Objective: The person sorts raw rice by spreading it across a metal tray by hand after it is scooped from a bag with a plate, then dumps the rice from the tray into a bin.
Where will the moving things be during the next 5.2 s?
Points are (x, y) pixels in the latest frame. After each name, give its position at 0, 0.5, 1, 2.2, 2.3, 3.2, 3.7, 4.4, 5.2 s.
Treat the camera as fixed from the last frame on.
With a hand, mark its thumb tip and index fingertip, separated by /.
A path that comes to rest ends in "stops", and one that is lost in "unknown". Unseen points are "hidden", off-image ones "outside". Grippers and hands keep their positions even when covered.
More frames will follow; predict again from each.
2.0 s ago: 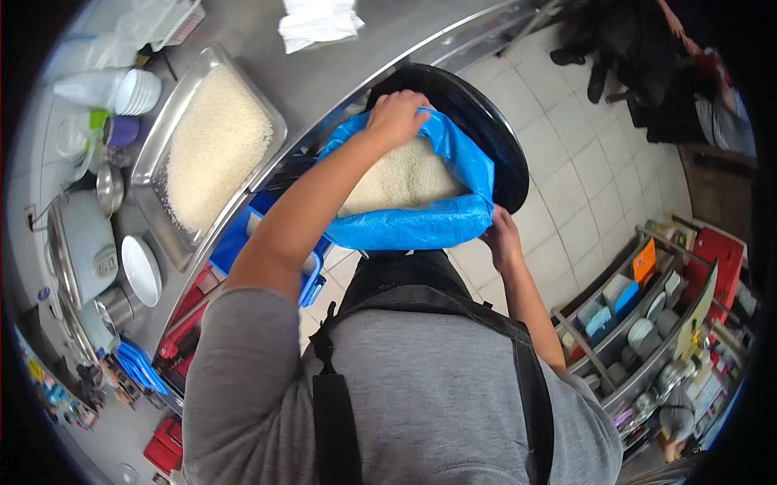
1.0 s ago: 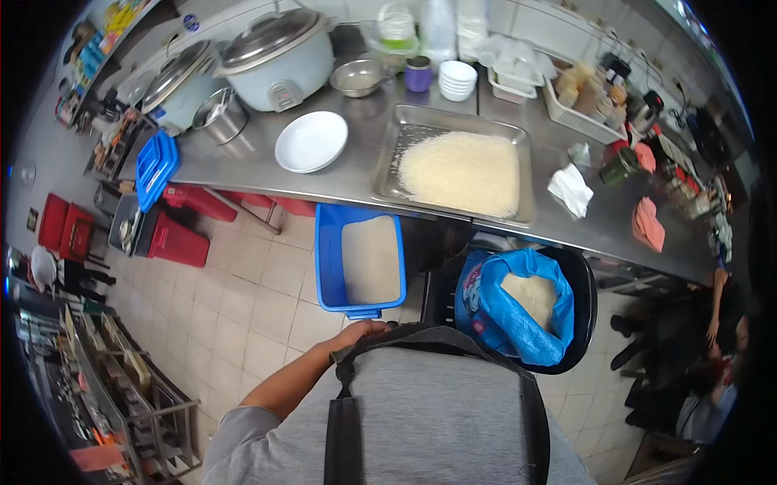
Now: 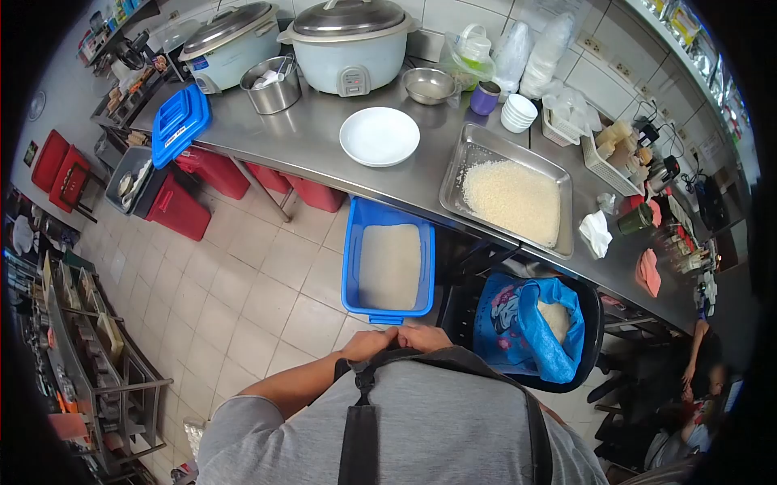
left hand: (390, 345)/(390, 339) (359, 389)/(369, 374) (432, 364)/(428, 362) (413, 371)/(421, 367) (408, 373)/(417, 369) (430, 384)/(432, 378) (430, 351)/(436, 352) (436, 337)/(441, 336) (496, 421)/(498, 418)
right hand: (399, 347)/(402, 345) (422, 364)/(420, 360) (502, 392)/(501, 384) (509, 414)/(507, 408) (511, 417)/(510, 411) (488, 416)/(487, 411) (530, 397)/(526, 394) (546, 383)/(546, 379) (577, 391)/(563, 381)

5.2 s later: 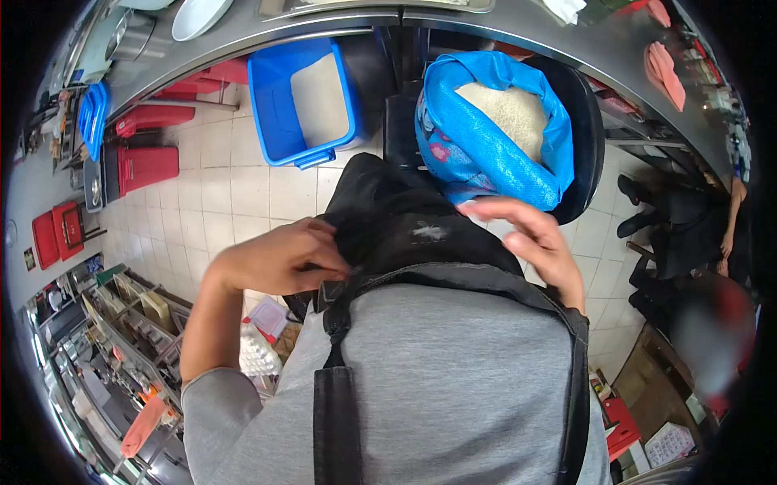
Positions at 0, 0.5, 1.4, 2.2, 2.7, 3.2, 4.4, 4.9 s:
left hand: (338, 286)/(354, 279) (249, 233)/(264, 227) (241, 52)/(254, 44) outside outside outside outside outside
right hand: (505, 238)/(478, 212) (508, 227)/(498, 232) (419, 151)/(417, 141) (470, 76)/(459, 72) outside stops

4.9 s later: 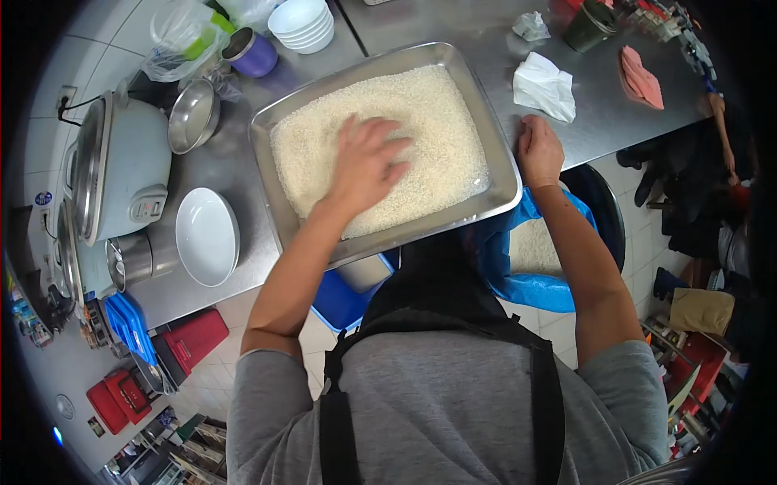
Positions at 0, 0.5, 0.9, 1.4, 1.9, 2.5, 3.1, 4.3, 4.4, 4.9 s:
left hand: (408, 171)/(412, 139) (410, 215)/(428, 195) (319, 220)/(322, 194) (451, 201)/(458, 165) (332, 233)/(340, 208) (386, 181)/(379, 148) (417, 180)/(414, 148) (365, 211)/(352, 179) (395, 209)/(384, 178) (283, 206)/(265, 188)

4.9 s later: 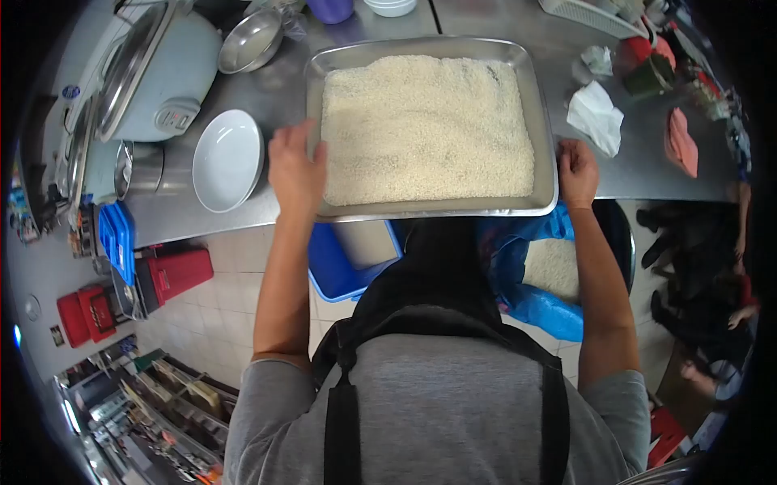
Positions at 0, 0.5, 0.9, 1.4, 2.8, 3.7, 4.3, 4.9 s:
rectangular metal tray: (429, 129) (412, 156) (386, 219) (262, 301) (322, 252) (317, 271) (303, 278) (250, 257)
left hand: (321, 144)/(309, 120) (311, 209)/(297, 192) (308, 277)/(310, 267) (237, 371)/(238, 363) (288, 290)/(273, 277) (286, 316)/(279, 301) (263, 328)/(258, 311) (210, 346)/(196, 333)
right hand: (567, 151)/(566, 145) (533, 142)/(543, 150) (508, 193)/(508, 194) (325, 284)/(322, 261) (432, 267)/(426, 254) (434, 265)/(428, 253) (439, 264)/(433, 253) (385, 283)/(377, 262)

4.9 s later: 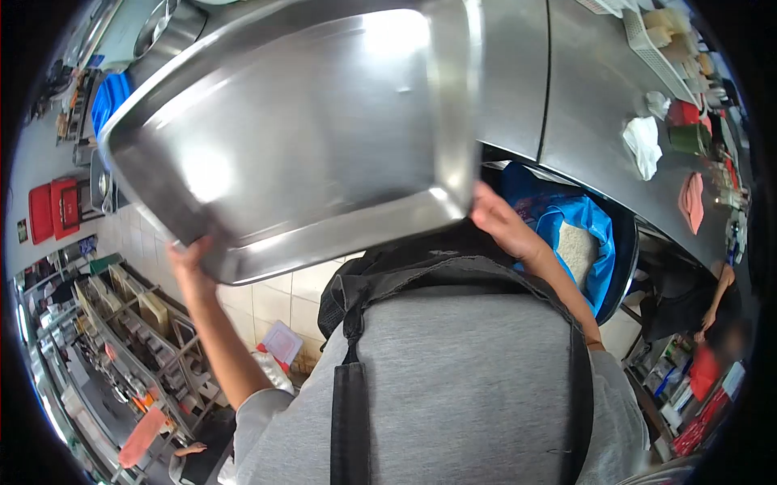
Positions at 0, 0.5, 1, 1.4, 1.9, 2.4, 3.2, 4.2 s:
rectangular metal tray: (297, 136) (514, 115) (493, 76) stops
white deep plate: (299, 39) (299, 39) (287, 39) (506, 115) (608, 275) (592, 266) (557, 252) (558, 255)
blue woven rice bag: (566, 239) (566, 239) (566, 239) (582, 259) (653, 282) (653, 282) (578, 259) (555, 254)
left hand: (202, 239)/(184, 221) (282, 80)/(277, 90) (274, 80)/(271, 75) (457, 113)/(448, 78) (584, 264)/(603, 224) (461, 178)/(472, 162) (562, 221)/(566, 205) (449, 207)/(465, 194)
right hand: (467, 203)/(453, 182) (591, 207)/(582, 201) (605, 203)/(615, 196) (539, 287)/(536, 294) (613, 312)/(625, 300) (602, 291)/(625, 269) (579, 262)/(572, 262) (584, 269)/(567, 269)

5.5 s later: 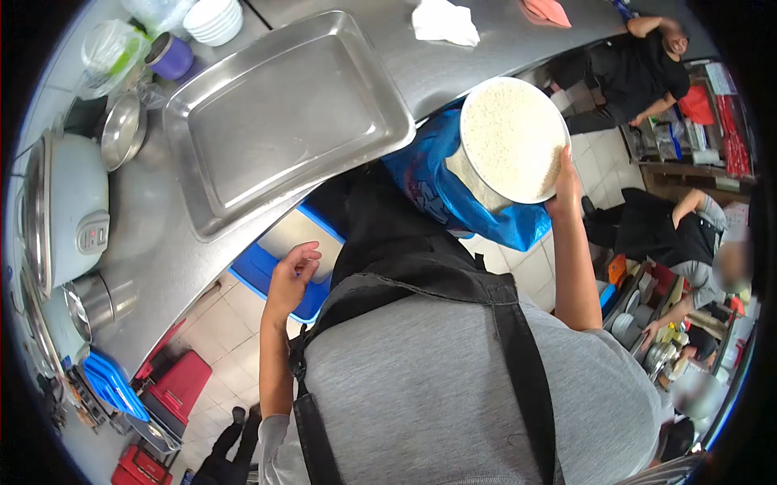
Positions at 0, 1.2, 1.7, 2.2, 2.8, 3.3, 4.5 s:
white deep plate: (515, 139) (260, 60) (254, 45) (517, 100) (486, 168) (487, 175) (474, 173)
left hand: (316, 263)/(317, 244) (308, 295)/(303, 280) (318, 290)/(314, 274) (311, 280)/(310, 264) (305, 274)/(307, 257) (290, 285)/(288, 267) (233, 177)/(230, 154)
right hand: (567, 146)/(544, 145) (307, 9)/outside outside (565, 92)/(567, 78) (502, 164)/(501, 162) (507, 170)/(506, 177) (393, 75)/(382, 54)

